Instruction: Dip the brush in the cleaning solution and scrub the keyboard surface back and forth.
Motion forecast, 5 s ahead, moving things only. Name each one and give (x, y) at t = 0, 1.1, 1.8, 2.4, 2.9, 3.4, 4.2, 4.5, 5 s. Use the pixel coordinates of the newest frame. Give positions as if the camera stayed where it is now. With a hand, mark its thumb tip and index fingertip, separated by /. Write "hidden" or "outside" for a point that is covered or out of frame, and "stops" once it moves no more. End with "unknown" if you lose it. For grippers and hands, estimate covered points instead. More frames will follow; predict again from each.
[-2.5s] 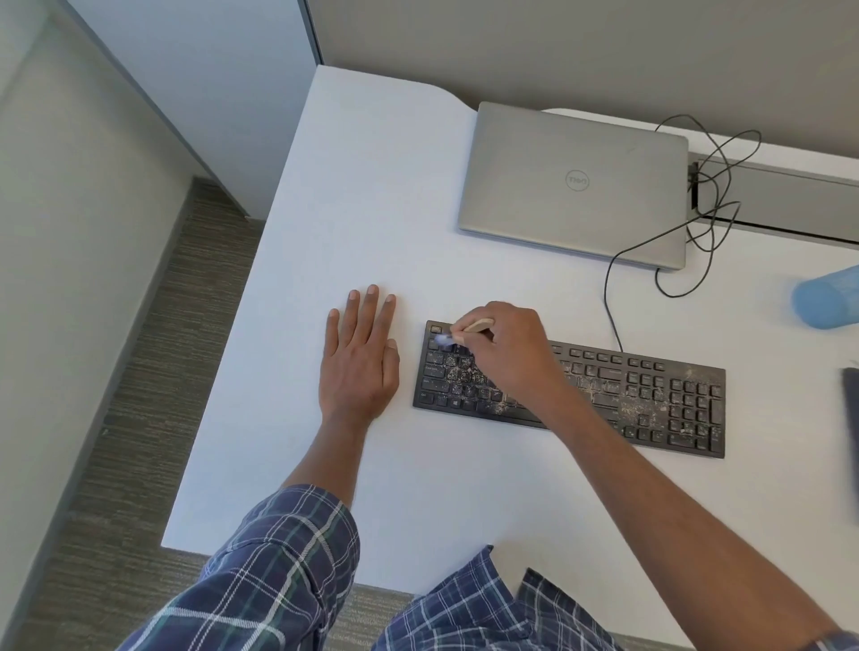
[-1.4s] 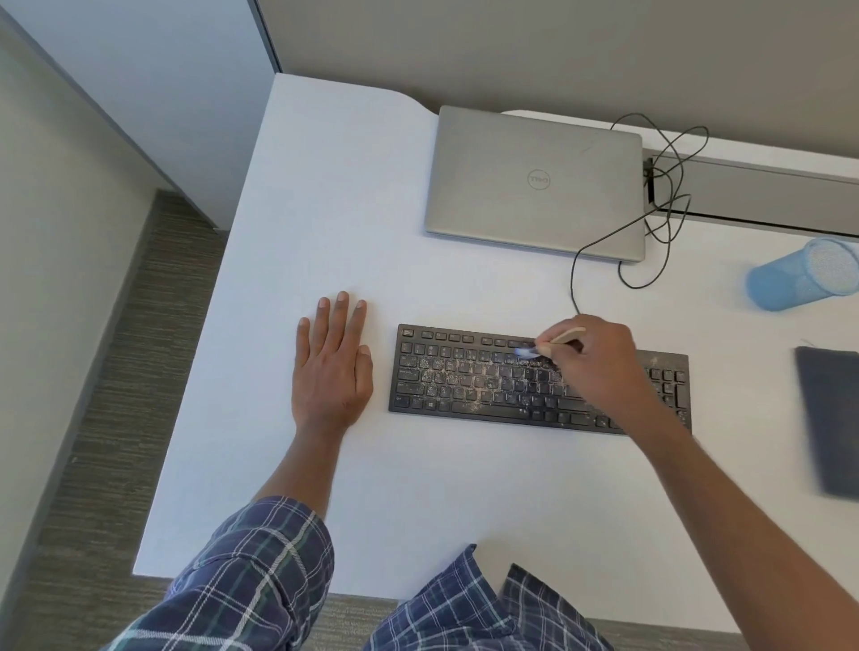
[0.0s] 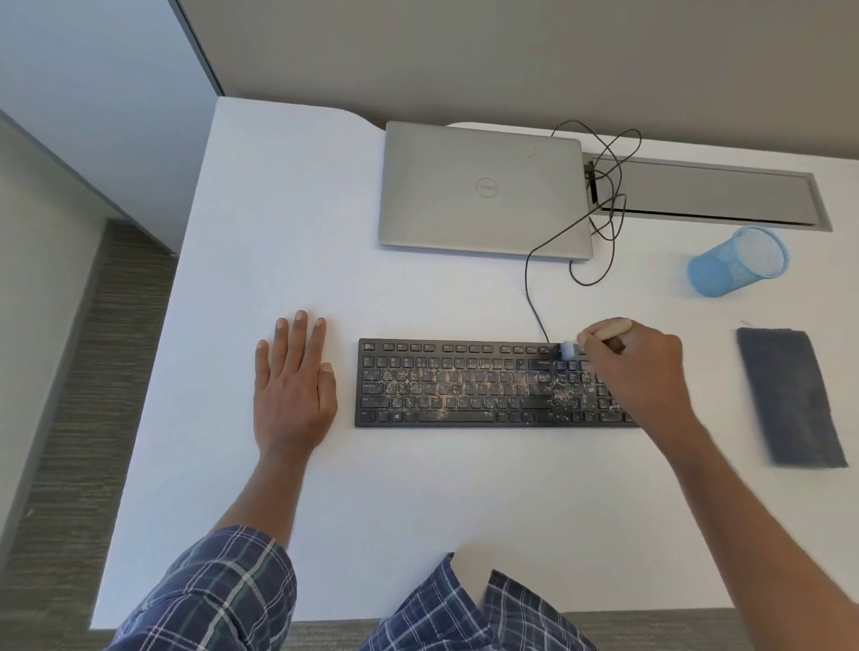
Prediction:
small wooden-handled brush with blue bristles: (593, 340) (582, 379) (577, 370) (562, 354) (514, 348) (454, 343) (385, 338) (373, 334) (367, 342)
right hand: (588, 336)/(581, 346) (575, 379)/(570, 383) (570, 372)/(566, 375) (562, 358)/(548, 361) (513, 351)/(502, 358) (457, 345)/(443, 354) (386, 345)/(379, 355) (374, 340)/(367, 346) (361, 346)/(358, 352)

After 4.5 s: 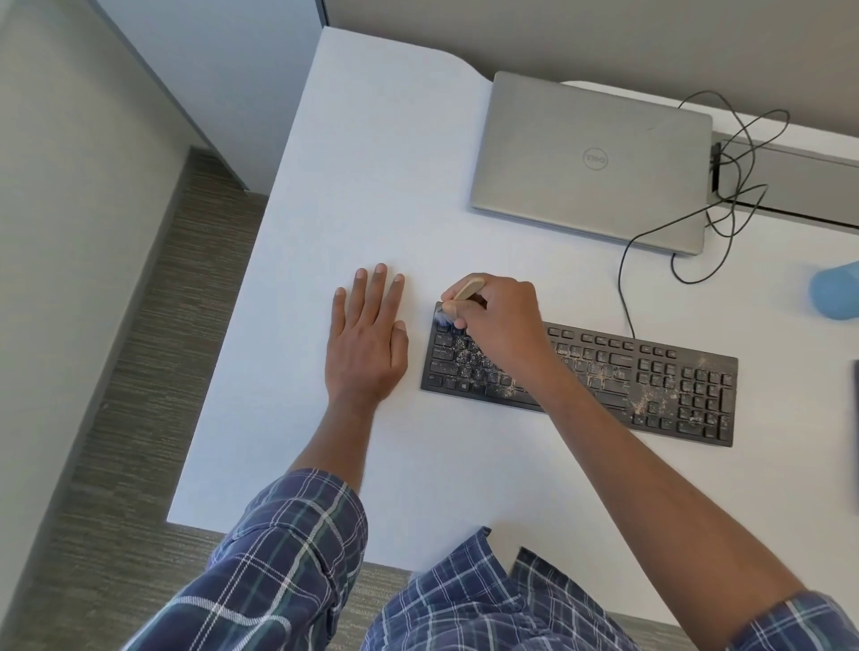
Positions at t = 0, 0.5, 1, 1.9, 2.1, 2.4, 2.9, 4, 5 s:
small wooden-handled brush with blue bristles: (459, 299) (453, 307) (446, 328) (484, 330) (460, 330) (507, 342) (573, 355) (665, 372) (694, 356)
right hand: (459, 305)/(451, 311) (446, 310)/(442, 315) (442, 328)/(436, 335) (476, 330)/(467, 335) (458, 332)/(447, 336) (508, 345)/(494, 345) (579, 363)/(562, 360) (676, 383)/(653, 380) (689, 351)/(679, 357)

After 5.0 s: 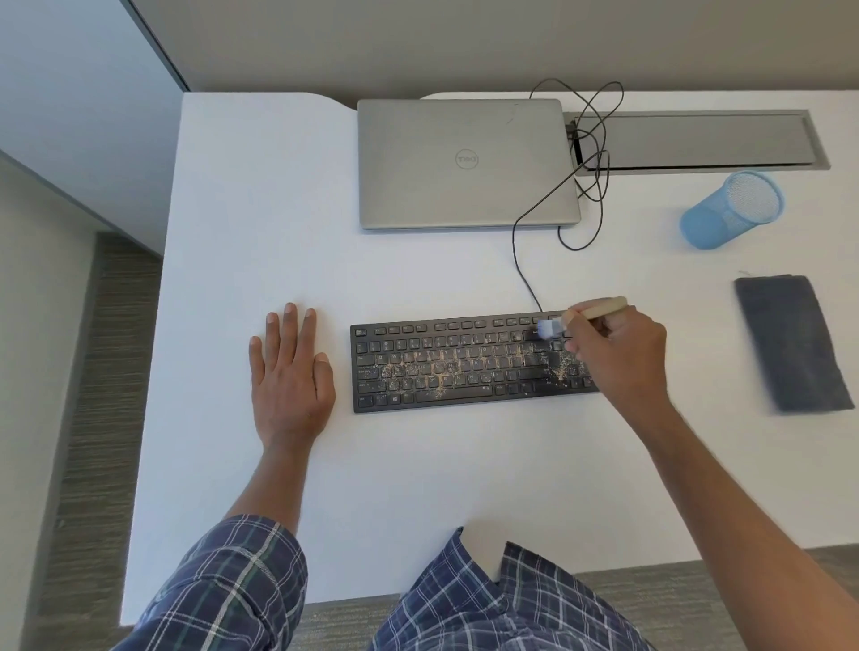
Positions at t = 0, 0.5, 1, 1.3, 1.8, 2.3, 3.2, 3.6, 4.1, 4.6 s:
small wooden-handled brush with blue bristles: (581, 315) (577, 323) (549, 314) (547, 330) (547, 330) (542, 324) (533, 311) (535, 326) (534, 335) (519, 327)
right hand: (575, 312)/(570, 320) (572, 318)/(566, 325) (544, 311)/(539, 316) (545, 327)/(537, 338) (549, 328)/(539, 342) (543, 327)/(536, 340) (532, 312)/(523, 321) (535, 323)/(528, 340) (534, 329)/(525, 344) (517, 327)/(509, 341)

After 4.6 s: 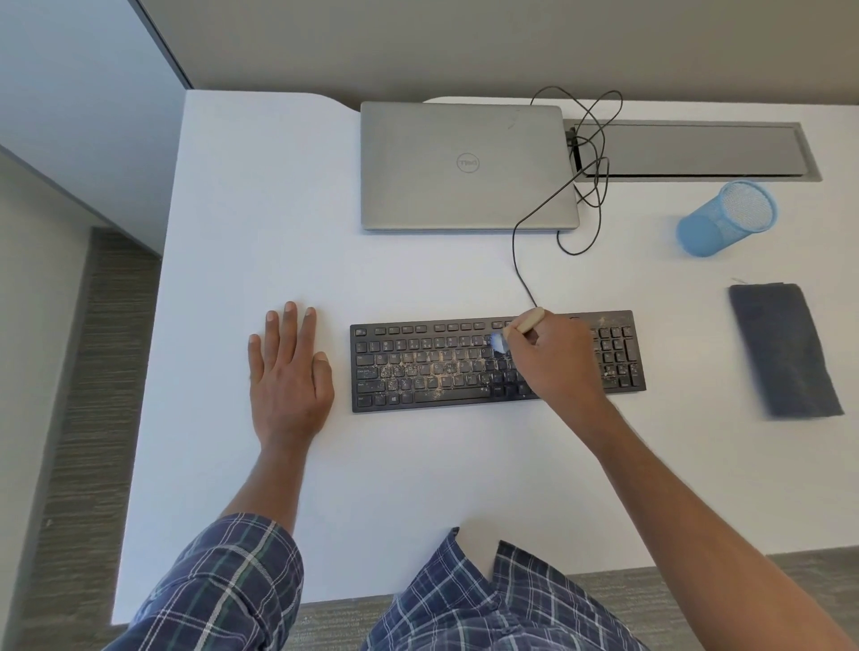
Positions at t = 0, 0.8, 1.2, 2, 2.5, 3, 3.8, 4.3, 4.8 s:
small wooden-handled brush with blue bristles: (518, 329) (522, 320) (517, 331) (506, 318) (508, 329) (504, 331) (492, 317) (490, 324) (481, 336)
right hand: (517, 329)/(509, 343) (522, 319)/(512, 334) (517, 332)/(509, 345) (506, 318)/(495, 331) (507, 325)/(499, 341) (503, 332)/(495, 347) (488, 318)/(481, 329) (488, 322)/(479, 334) (480, 338)/(470, 342)

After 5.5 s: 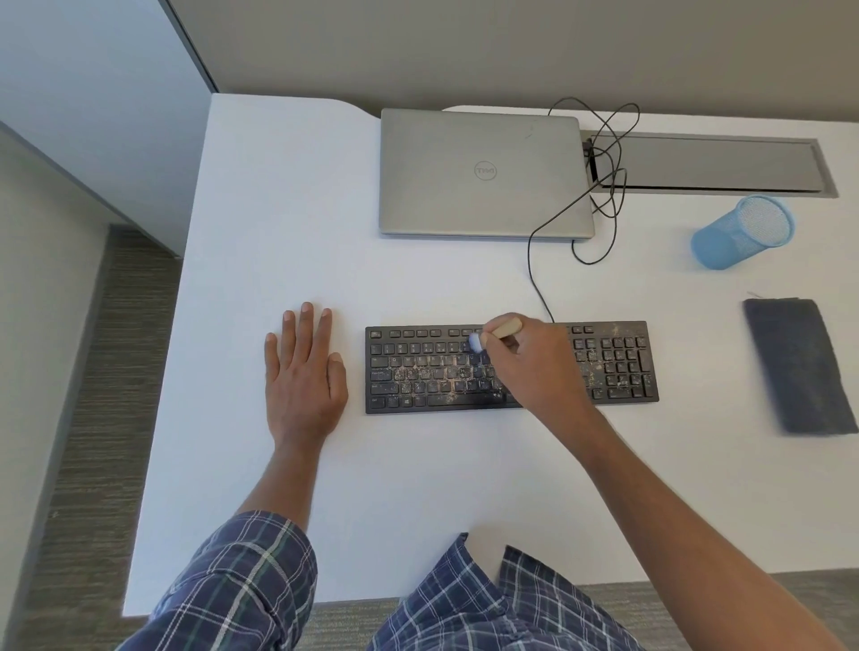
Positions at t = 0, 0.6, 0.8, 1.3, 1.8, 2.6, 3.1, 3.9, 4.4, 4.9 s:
small wooden-handled brush with blue bristles: (495, 334) (487, 333) (476, 333) (476, 330) (480, 325) (461, 337) (459, 336) (446, 339) (443, 348) (430, 341)
right hand: (489, 333)/(482, 340) (481, 333)/(475, 339) (470, 336)/(462, 344) (472, 331)/(462, 338) (477, 327)/(467, 334) (455, 342)/(452, 358) (452, 339)/(450, 353) (442, 343)/(441, 360) (440, 349)/(439, 370) (427, 346)/(426, 363)

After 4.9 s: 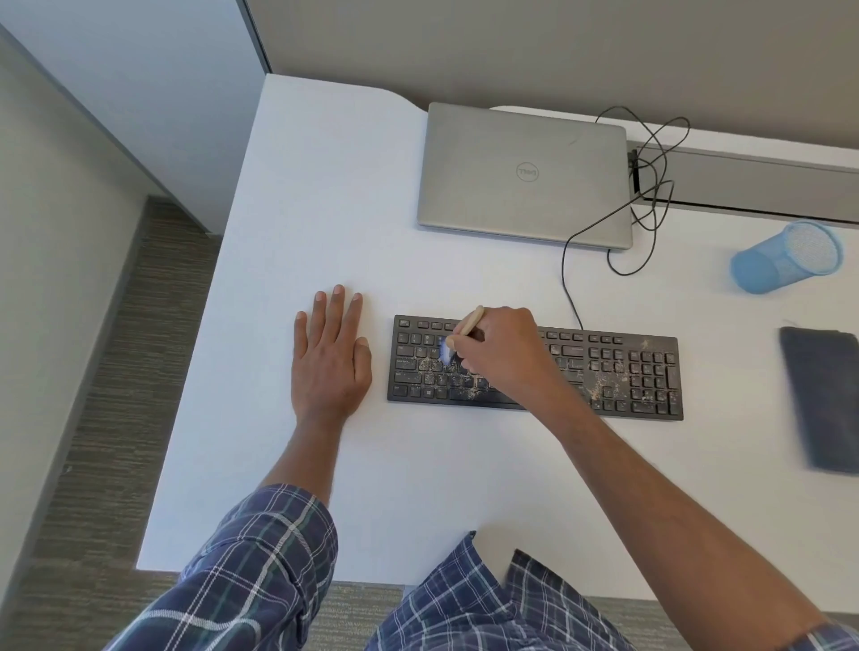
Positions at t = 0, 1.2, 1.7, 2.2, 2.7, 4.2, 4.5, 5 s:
small wooden-handled brush with blue bristles: (462, 333) (447, 320) (445, 336) (441, 337) (434, 331) (408, 325) (416, 327) (433, 337)
right hand: (457, 338)/(455, 355) (443, 325)/(441, 342) (444, 338)/(442, 355) (435, 343)/(434, 361) (434, 336)/(431, 357) (409, 324)/(400, 336) (416, 327)/(411, 336) (438, 338)/(432, 346)

